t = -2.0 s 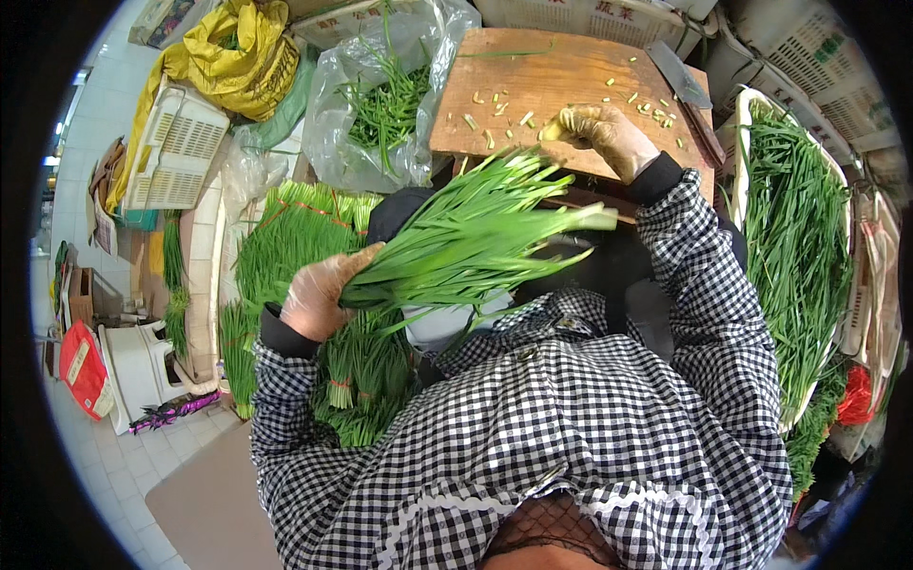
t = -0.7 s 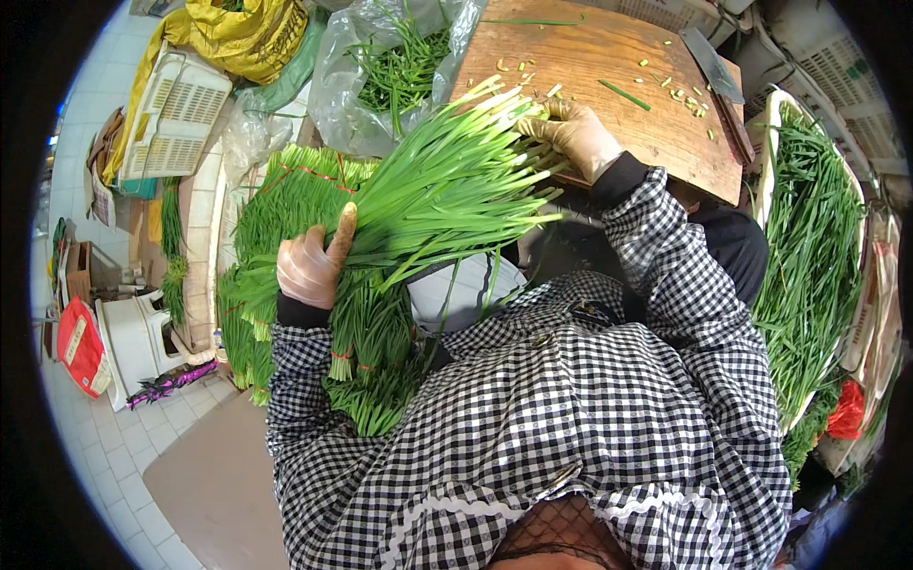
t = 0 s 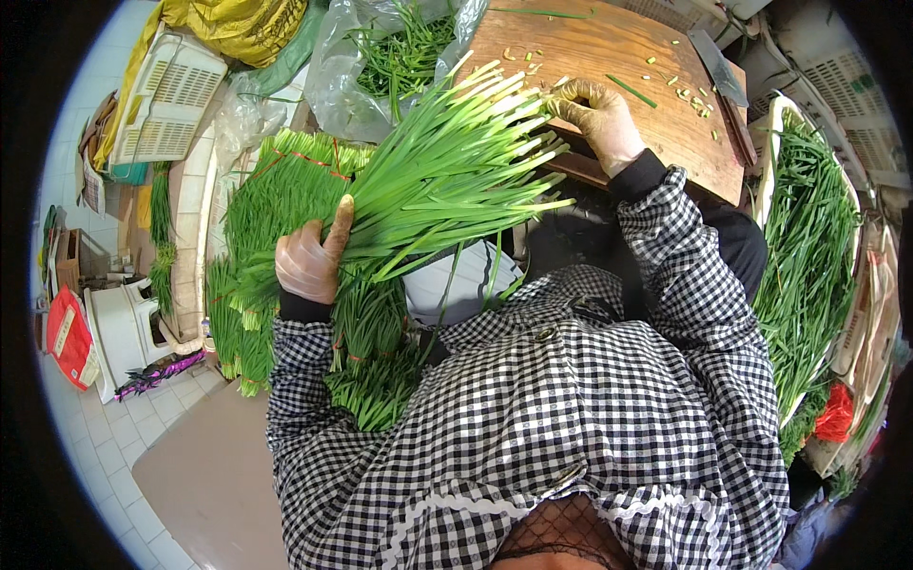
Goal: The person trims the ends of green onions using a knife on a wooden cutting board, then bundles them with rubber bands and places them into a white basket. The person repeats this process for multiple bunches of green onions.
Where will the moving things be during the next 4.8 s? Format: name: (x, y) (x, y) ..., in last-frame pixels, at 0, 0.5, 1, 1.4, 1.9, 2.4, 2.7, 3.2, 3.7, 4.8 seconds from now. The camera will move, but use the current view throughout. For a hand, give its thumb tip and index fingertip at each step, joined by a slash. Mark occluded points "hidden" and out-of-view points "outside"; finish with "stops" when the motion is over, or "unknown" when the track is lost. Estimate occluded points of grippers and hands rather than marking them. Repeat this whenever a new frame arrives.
right hand: (549, 107)/(546, 101) (537, 117)/(549, 108) (559, 118)/(571, 108) (548, 110)/(545, 108) (585, 99)/(580, 100) (582, 96)/(573, 103) (520, 136)/(525, 135) (561, 99)/(560, 94) (548, 111)/(549, 107) (526, 128)/(519, 121)

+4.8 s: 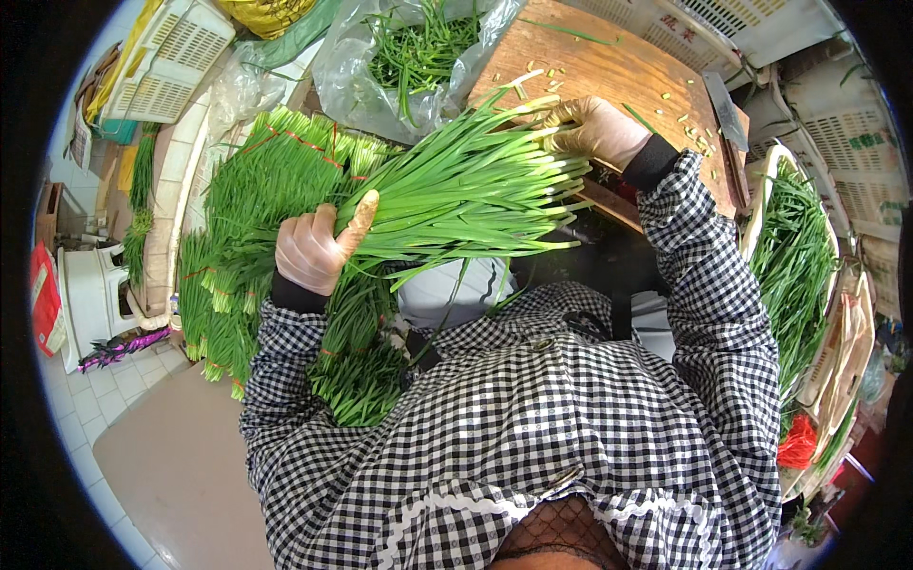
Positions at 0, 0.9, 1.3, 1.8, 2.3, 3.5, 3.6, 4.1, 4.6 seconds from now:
bunch of green onions: (445, 191) (445, 190) (448, 194) (444, 193) (443, 195) (444, 162) (440, 161) (434, 151) (435, 146)
left hand: (321, 222)/(369, 190) (326, 227)/(367, 194) (325, 226)/(367, 198) (325, 228)/(368, 197) (328, 229)/(368, 199) (342, 239)/(357, 175) (347, 231)/(361, 172) (343, 214)/(355, 171) (348, 218)/(351, 163)
right hand: (544, 142)/(537, 134) (628, 87)/(626, 89) (546, 109)/(536, 102) (606, 61)/(590, 66) (553, 76)/(544, 79) (657, 96)/(647, 94) (651, 115)/(644, 105) (553, 131)/(549, 109) (582, 112)/(575, 81)

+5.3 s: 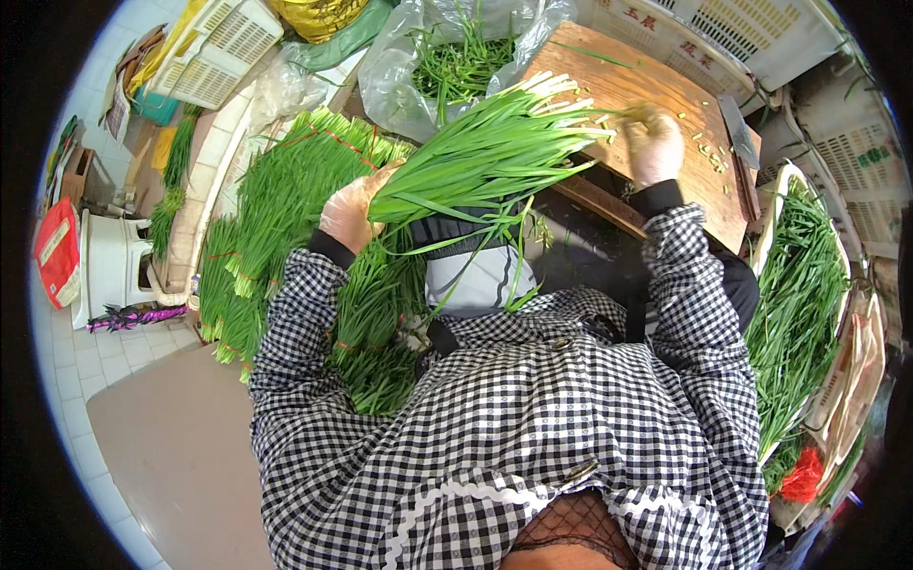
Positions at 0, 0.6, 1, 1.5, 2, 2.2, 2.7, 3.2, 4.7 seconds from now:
bunch of green onions: (468, 157) (455, 151) (470, 154) (421, 144) (426, 40) (503, 33) (642, 165) (709, 183) (689, 148)
left hand: (385, 222)/(398, 162) (383, 227)/(378, 178) (387, 229)/(397, 170) (298, 126)/(354, 91) outside outside (756, 54)/(810, 107) (599, 197)/(689, 125) (702, 135)/(703, 115)
right hand: (633, 114)/(632, 112) (583, 39)/(582, 29) (616, 135)/(609, 133) (563, 119)/(558, 88) (681, 157)/(681, 147) (675, 144)/(667, 82) (751, 100)/(712, 57) (797, 163)/(773, 113) (649, 193)/(681, 171)

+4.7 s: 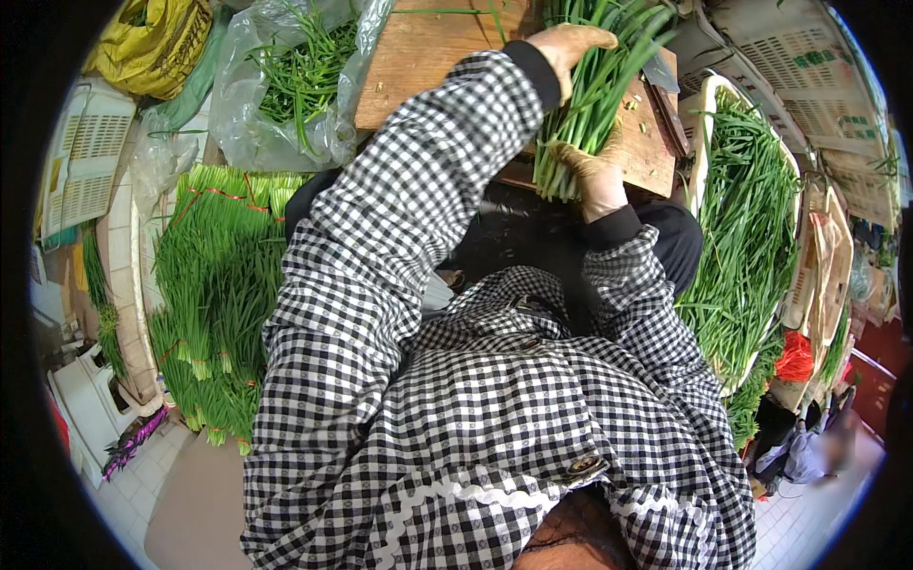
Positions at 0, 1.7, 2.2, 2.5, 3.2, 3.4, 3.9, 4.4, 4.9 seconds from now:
bunch of green onions: (592, 85) (520, 64) (505, 70) (510, 54) (523, 60) (511, 67) (519, 69) (515, 61) (509, 67)
left hand: (605, 70)/(602, 47) (496, 82)/(503, 82) (487, 136)/(489, 113) (525, 146)/(489, 103) (523, 149)/(500, 117) (500, 129)/(500, 123) (506, 131)/(506, 122) (514, 137)/(488, 110) (514, 143)/(494, 120)
right hand: (557, 143)/(589, 110) (518, 133)/(570, 90) (534, 137)/(539, 117) (522, 139)/(523, 119) unknown

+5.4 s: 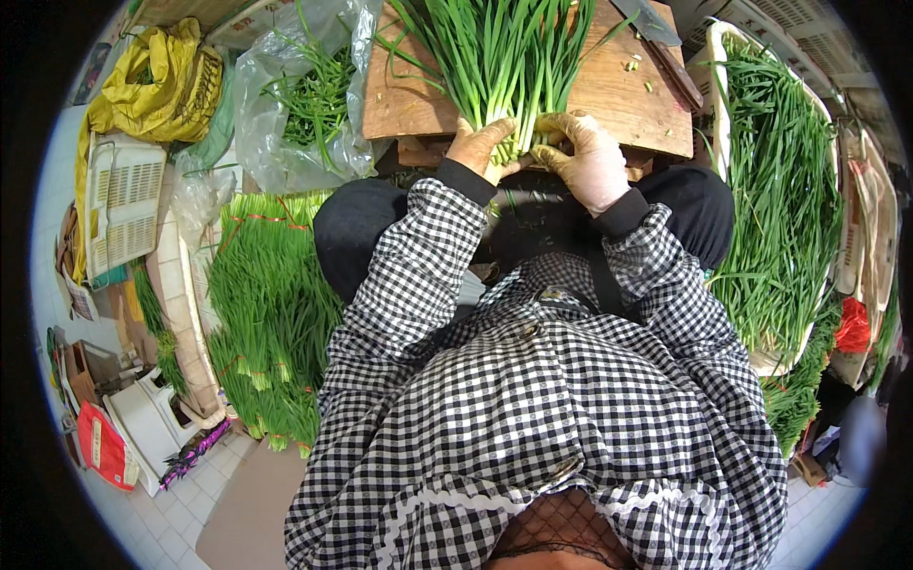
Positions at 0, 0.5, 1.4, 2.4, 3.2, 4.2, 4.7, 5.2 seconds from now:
bunch of green onions: (506, 60) (504, 60) (503, 62) (506, 63) (504, 64) (488, 49) (482, 61) (489, 60)
left hand: (510, 122)/(489, 104) (517, 128)/(481, 108) (510, 120)/(491, 107) (507, 103)/(517, 98) (521, 132)/(511, 119) (538, 124)/(434, 67) (496, 129)/(431, 66) (460, 100)/(387, 83)
right hand: (539, 152)/(542, 127) (539, 154)/(542, 141) (545, 180)/(549, 175) (530, 265)/(523, 259) (511, 235)/(502, 244) (524, 60)/(535, 74) (537, 153)/(538, 154) (566, 109)/(574, 115)

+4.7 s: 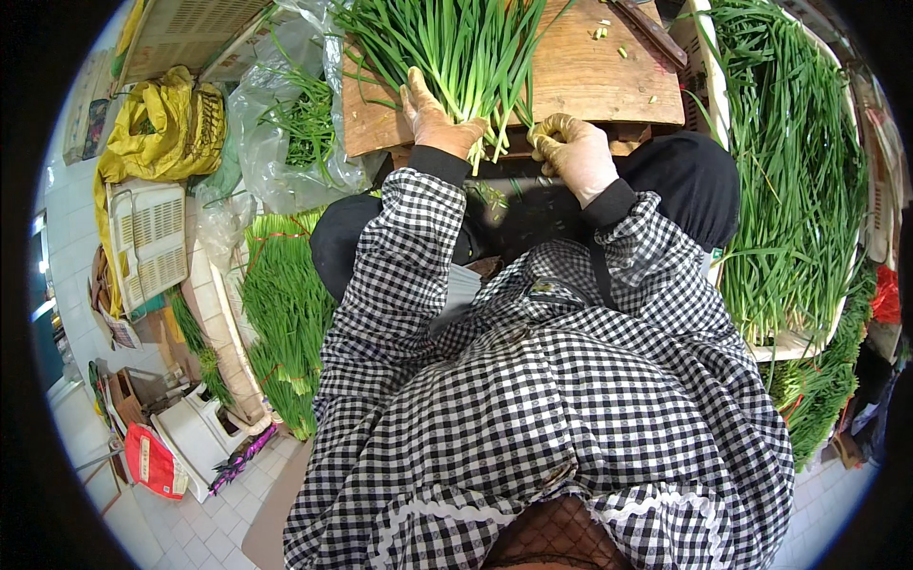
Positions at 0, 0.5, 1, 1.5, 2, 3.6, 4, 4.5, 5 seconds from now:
bunch of green onions: (459, 54) (466, 52) (458, 46) outside outside outside stops
bunch of green onions: hidden hidden hidden hidden hidden (777, 102) (784, 82) (754, 75) (818, 110)
left hand: (486, 121)/(409, 69) (442, 99)/(371, 93) (461, 61)/(435, 78) (435, 46)/(401, 18) (411, 13)/(425, 15) (837, 55)/(819, 39) (787, 21)/outside (779, 36)/(754, 9) (837, 105)/(824, 44)
right hand: (531, 139)/(533, 141) (552, 91)/(564, 95) (465, 75)/(493, 76) (437, 54)/outside (419, 42)/(447, 22) (807, 63)/(805, 68) (814, 69)/(819, 59) (765, 34)/(778, 46) (843, 91)/(852, 87)

